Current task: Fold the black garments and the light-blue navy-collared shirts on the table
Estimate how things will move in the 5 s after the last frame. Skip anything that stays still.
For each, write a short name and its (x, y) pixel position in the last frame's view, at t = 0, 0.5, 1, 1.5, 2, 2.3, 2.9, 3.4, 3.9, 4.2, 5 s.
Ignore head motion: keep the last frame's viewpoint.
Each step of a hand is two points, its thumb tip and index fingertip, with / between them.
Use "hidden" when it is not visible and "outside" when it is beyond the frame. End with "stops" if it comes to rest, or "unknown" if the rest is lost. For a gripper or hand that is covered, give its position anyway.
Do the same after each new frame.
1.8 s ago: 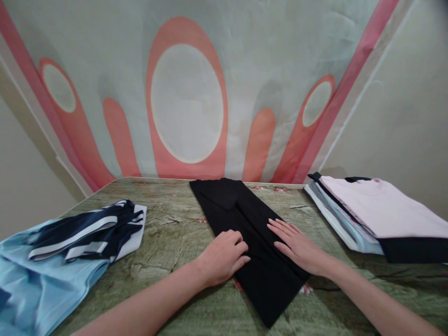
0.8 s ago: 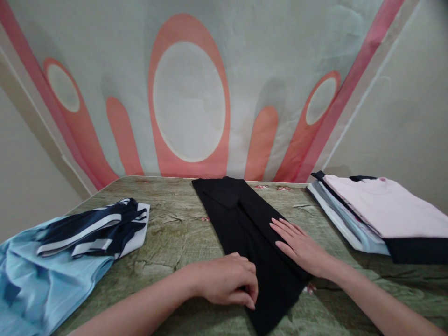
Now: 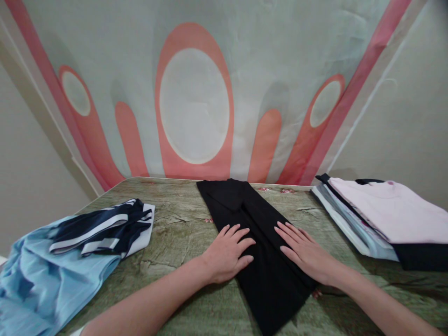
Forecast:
black T-shirt: (256, 228) (256, 228) (256, 228) (259, 230) (250, 237) (251, 239) (250, 234) stops
left hand: (253, 261)/(258, 244) (258, 271)/(265, 249) (259, 275)/(268, 255) (244, 245)/(240, 226) (235, 244)/(229, 246) (231, 222)/(226, 227) (223, 188)/(217, 186) (220, 188)/(221, 186) (246, 197)/(246, 194) (266, 222)/(267, 209) (245, 203)/(242, 193)
right hand: (283, 250)/(275, 230) (270, 255)/(267, 247) (273, 255)/(269, 247) (285, 243)/(282, 241) (298, 315)/(302, 320) (282, 242)/(282, 249) (270, 191)/(267, 191) (271, 192)/(271, 193) (271, 190)/(276, 188) (272, 192)/(274, 187) (260, 198)/(260, 188)

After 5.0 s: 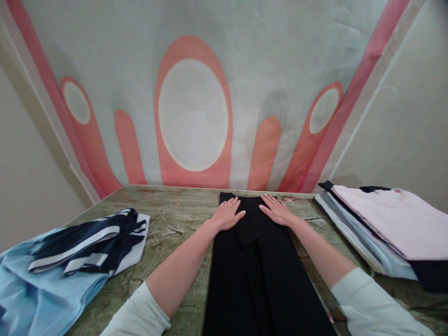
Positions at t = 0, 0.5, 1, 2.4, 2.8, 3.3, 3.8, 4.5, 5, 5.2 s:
left hand: (245, 212)/(242, 201) (233, 203)/(230, 192) (253, 219)/(254, 208) (239, 251)/(233, 227) (229, 248)/(229, 227) (242, 290)/(249, 260) outside/(275, 306) outside outside/(233, 307) outside
right hand: (261, 206)/(260, 196) (262, 206)/(263, 195) (261, 209)/(260, 200) (250, 251)/(243, 237) (257, 252)/(249, 231) (272, 286)/(260, 253) outside/(268, 283) outside/(276, 326) (341, 307)/(301, 285) (344, 330)/(294, 316)

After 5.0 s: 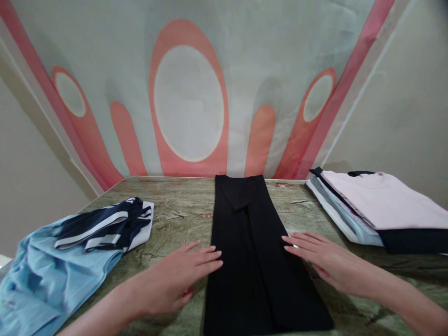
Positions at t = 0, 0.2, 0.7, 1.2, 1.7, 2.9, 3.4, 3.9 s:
black T-shirt: (246, 226) (246, 226) (245, 225) (246, 226) (246, 208) (244, 201) (242, 202) (236, 197)
left hand: (194, 289)/(228, 266) (210, 302)/(244, 291) (214, 282)/(242, 277) (228, 235)/(231, 242) (224, 190)/(224, 185) (270, 236)/(273, 212) (265, 232)/(265, 215) (253, 228)/(256, 213)
right hand: (315, 266)/(285, 252) (315, 281)/(277, 273) (293, 261)/(279, 258) (287, 241)/(279, 235) (262, 191)/(259, 190) (268, 188)/(270, 184) (265, 190)/(266, 186) (271, 189)/(266, 183)

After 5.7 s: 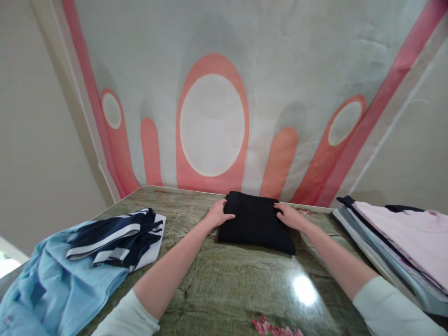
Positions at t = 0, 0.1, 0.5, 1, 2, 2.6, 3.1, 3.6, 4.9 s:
black T-shirt: (255, 222) (256, 219) (256, 218) (261, 213) (259, 250) (266, 254) (261, 252) (263, 255) (263, 255)
right hand: (279, 213)/(273, 207) (279, 210)/(273, 204) (277, 205)/(282, 197) (283, 196)/(280, 194) (265, 245)/(256, 231) (300, 223)/(298, 218) (269, 217)/(270, 214) (260, 213)/(262, 212) (269, 214)/(268, 211)

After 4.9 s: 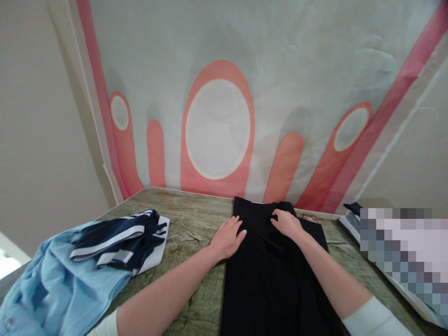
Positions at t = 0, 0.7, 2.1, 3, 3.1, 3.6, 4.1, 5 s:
left hand: (246, 232)/(244, 223) (250, 238)/(246, 223) (252, 241)/(243, 222) (254, 246)/(251, 229) (252, 243)/(249, 226) (246, 237)/(245, 222) (250, 245)/(245, 226) (252, 274)/(253, 250)
right hand: (274, 219)/(273, 216) (241, 218)/(233, 215) (271, 224)/(271, 215) (273, 222)/(270, 218) (267, 232)/(262, 228) (267, 254)/(261, 253) (278, 276)/(273, 288) outside

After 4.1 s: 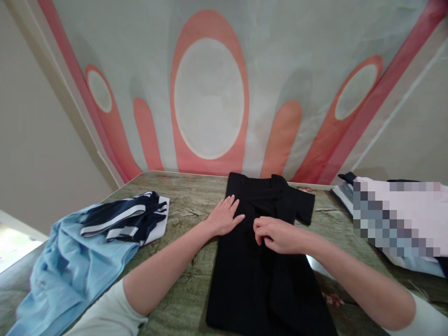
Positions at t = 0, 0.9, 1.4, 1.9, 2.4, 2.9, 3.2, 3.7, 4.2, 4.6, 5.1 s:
left hand: (244, 216)/(240, 201) (245, 239)/(246, 220) (256, 263)/(262, 236) (266, 278)/(264, 234) (281, 229)/(278, 198) (269, 215)/(271, 205) (263, 212)/(267, 211) (276, 202)/(275, 204) (274, 217)/(275, 201) (270, 209)/(269, 207) (263, 200)/(264, 202)
right hand: (267, 239)/(262, 248) (274, 306)/(257, 298) (270, 283)/(259, 281) (296, 195)/(302, 188) (290, 197)/(301, 190) (315, 190)/(314, 186) (313, 193)/(315, 187) (284, 196)/(277, 194) (279, 198)/(274, 194) (279, 198)/(275, 193) (281, 203)/(273, 206)

